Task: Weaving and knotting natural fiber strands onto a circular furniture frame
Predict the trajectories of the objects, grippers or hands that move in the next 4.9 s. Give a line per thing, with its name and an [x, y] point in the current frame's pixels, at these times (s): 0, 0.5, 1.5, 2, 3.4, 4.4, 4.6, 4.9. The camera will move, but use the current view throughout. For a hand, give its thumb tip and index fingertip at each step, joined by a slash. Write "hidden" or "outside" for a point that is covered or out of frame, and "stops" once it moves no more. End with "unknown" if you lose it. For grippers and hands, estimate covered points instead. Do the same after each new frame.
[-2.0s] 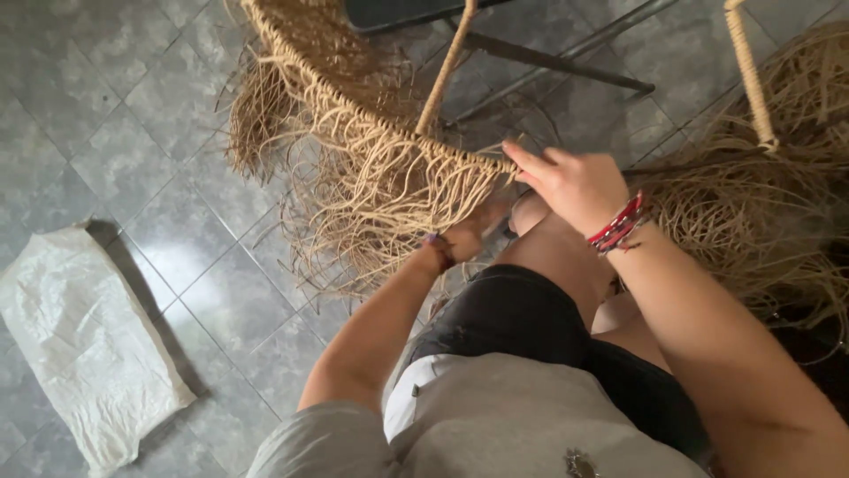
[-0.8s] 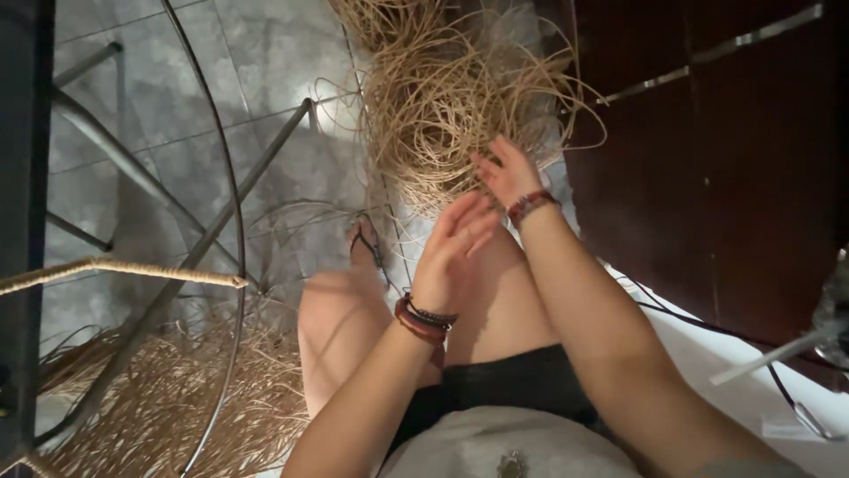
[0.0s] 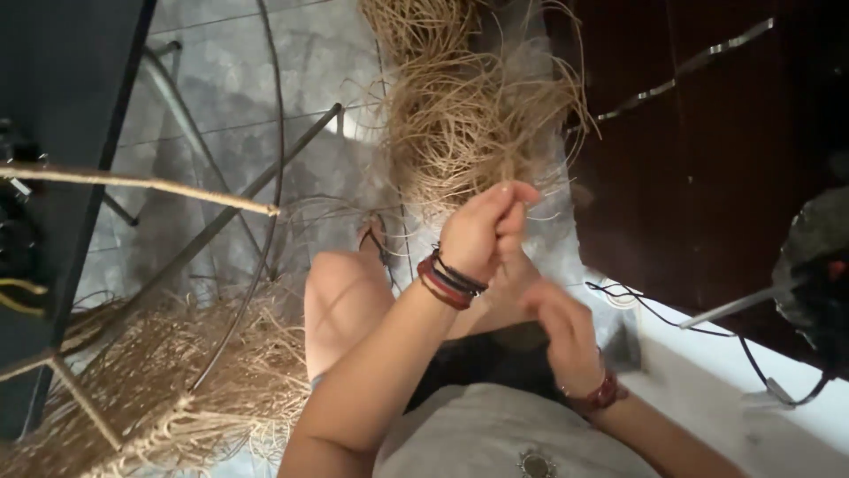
tan fiber strand: [512, 183] [500, 330] [496, 388] [498, 276] [450, 295] [368, 284] [356, 350] [353, 390]
left hand: [510, 188]/[536, 202] [471, 316]/[471, 321] [490, 255]/[507, 256] [497, 297]/[491, 297] [454, 313]/[456, 296] [336, 352]/[362, 297] [286, 376]/[325, 306] [265, 377]/[310, 394]
right hand: [544, 302]/[523, 310] [545, 217]/[533, 255] [503, 297]/[508, 327] [510, 189]/[508, 204] [489, 248]/[465, 216] [422, 302]/[409, 310] [402, 334]/[394, 326] [392, 374]/[384, 370]

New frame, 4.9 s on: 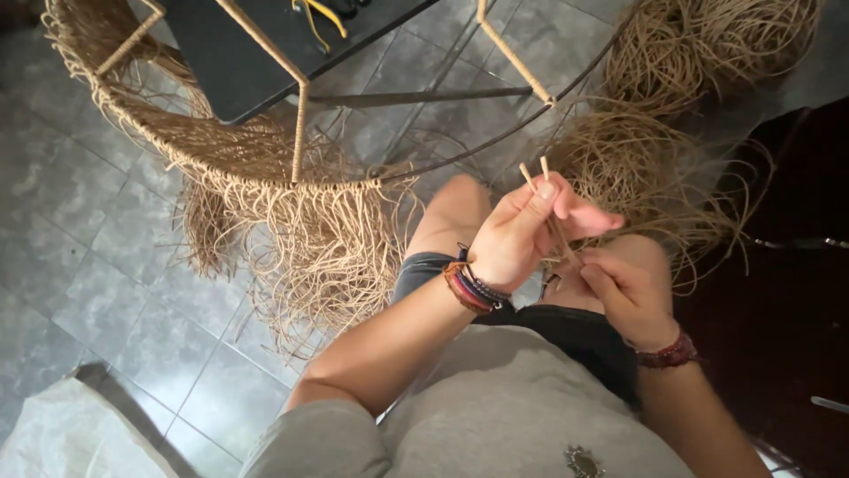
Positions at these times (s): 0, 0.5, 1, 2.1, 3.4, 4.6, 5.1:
tan fiber strand: [564, 247] [535, 264] [511, 236] [511, 243] [462, 231] [455, 156] [471, 229]
left hand: [551, 181]/[570, 216] [521, 267]/[535, 219] [425, 274]/[392, 224] [421, 279]/[402, 264] [372, 271]/[379, 266] [465, 193]/[464, 199] [464, 177]/[462, 178]
right hand: [575, 265]/[565, 260] [546, 265]/[548, 265] [554, 236]/[557, 238] [543, 241]/[553, 246] [548, 220]/[539, 216] [455, 193]/[449, 156] [488, 204]/[488, 197]

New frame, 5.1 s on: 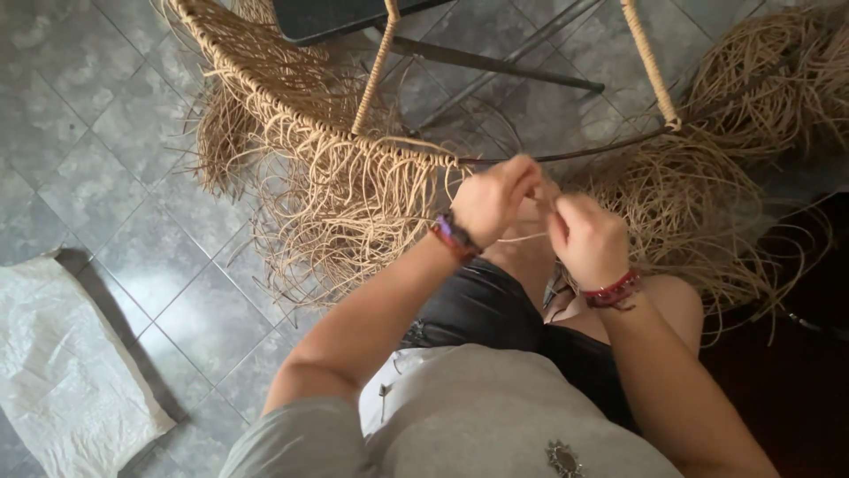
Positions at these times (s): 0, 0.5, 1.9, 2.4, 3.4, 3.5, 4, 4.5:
tan fiber strand: [528, 236] [522, 174] [493, 185] [483, 190] [488, 192] [490, 201] [505, 262] [458, 218]
left hand: [540, 180]/[536, 179] [534, 226]/[529, 206] [532, 313]/[518, 339] [517, 246]/[503, 283] [529, 294]/[524, 311] [521, 334]/[517, 349] [530, 244]/[524, 243] [463, 283]/[475, 270]
right hand: [553, 215]/[556, 207] [555, 205]/[550, 207] [527, 204]/[525, 207] [517, 204]/[515, 212] [519, 193]/[517, 197] [523, 195]/[518, 204] [518, 194]/[513, 197] [497, 199]/[486, 196]

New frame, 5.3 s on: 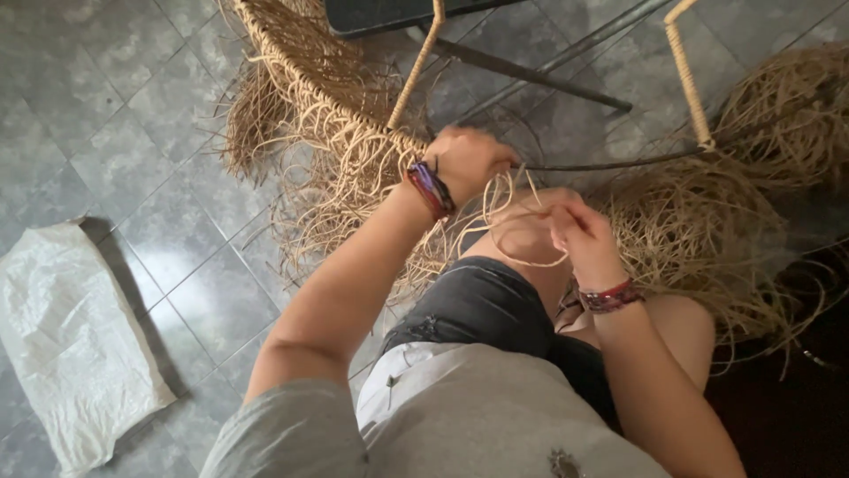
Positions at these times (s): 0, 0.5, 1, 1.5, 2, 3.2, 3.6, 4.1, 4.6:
tan fiber strand: [511, 252] [504, 218] [501, 215] [503, 221] [514, 200] [499, 201] [480, 186] [477, 205] hidden
left hand: [509, 164]/[509, 161] [463, 171]/[471, 141] [507, 196]/[510, 149] [514, 220]/[518, 176] [485, 103]/[485, 153] [492, 237]/[488, 271] [477, 212]/[494, 207] [492, 256]/[503, 247] [699, 297]/[711, 292]
right hand: [558, 211]/[547, 207] [540, 207]/[524, 208] [522, 209]/[506, 206] [522, 222]/[509, 228] [530, 216]/[523, 215] [531, 219]/[535, 198] [493, 183]/[474, 153] [537, 230]/[535, 192] [695, 337]/[686, 320]

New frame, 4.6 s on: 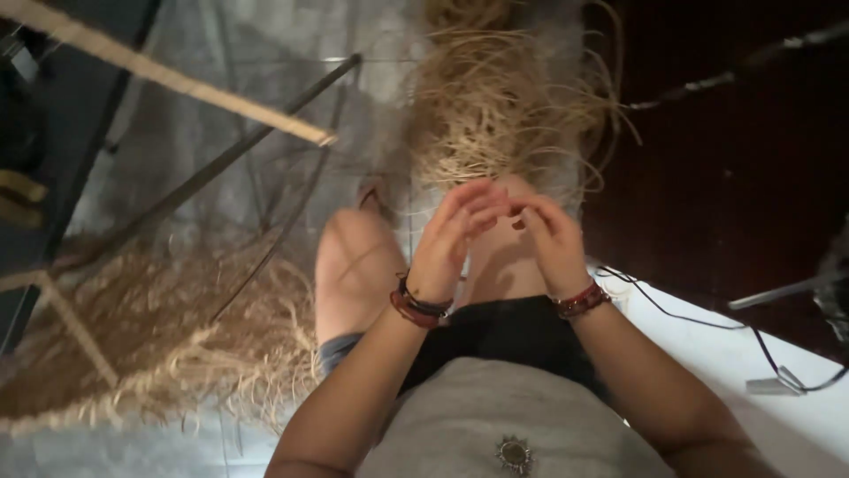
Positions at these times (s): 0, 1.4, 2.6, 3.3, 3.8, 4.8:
tan fiber strand: hidden [567, 213] [594, 239] [586, 193] [561, 322] [572, 289]
left hand: [467, 210]/[485, 182] [564, 144]/[589, 163] [567, 191]/[597, 196] [551, 202]/[571, 220] [554, 167]/[579, 164] [569, 134]/[600, 150]
right hand: [528, 209]/[512, 201] [605, 224]/[613, 221] [656, 241]/[632, 250] [659, 81]/[663, 116] [592, 204]/[576, 218] [581, 212]/[557, 222]

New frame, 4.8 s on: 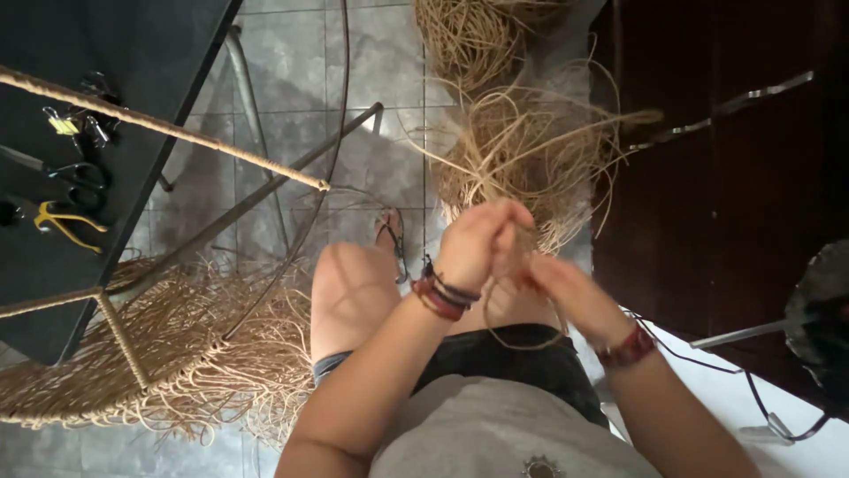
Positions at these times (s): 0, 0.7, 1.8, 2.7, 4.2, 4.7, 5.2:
tan fiber strand: [520, 339] [555, 282] [555, 256] [625, 239] [411, 402] [415, 405] [389, 327]
left hand: [502, 200]/[531, 213] [508, 232]/[535, 232] [510, 242]/[535, 234] [548, 324]/[553, 306] [336, 346]/[371, 335] [364, 385]/[393, 346] [300, 331]/[330, 359]
right hand: [531, 265]/[513, 274] [594, 198]/[605, 238] [579, 197]/[575, 228] [532, 212]/[525, 240] [387, 337]/[411, 369] [401, 366]/[404, 380] [446, 322]/[465, 341]

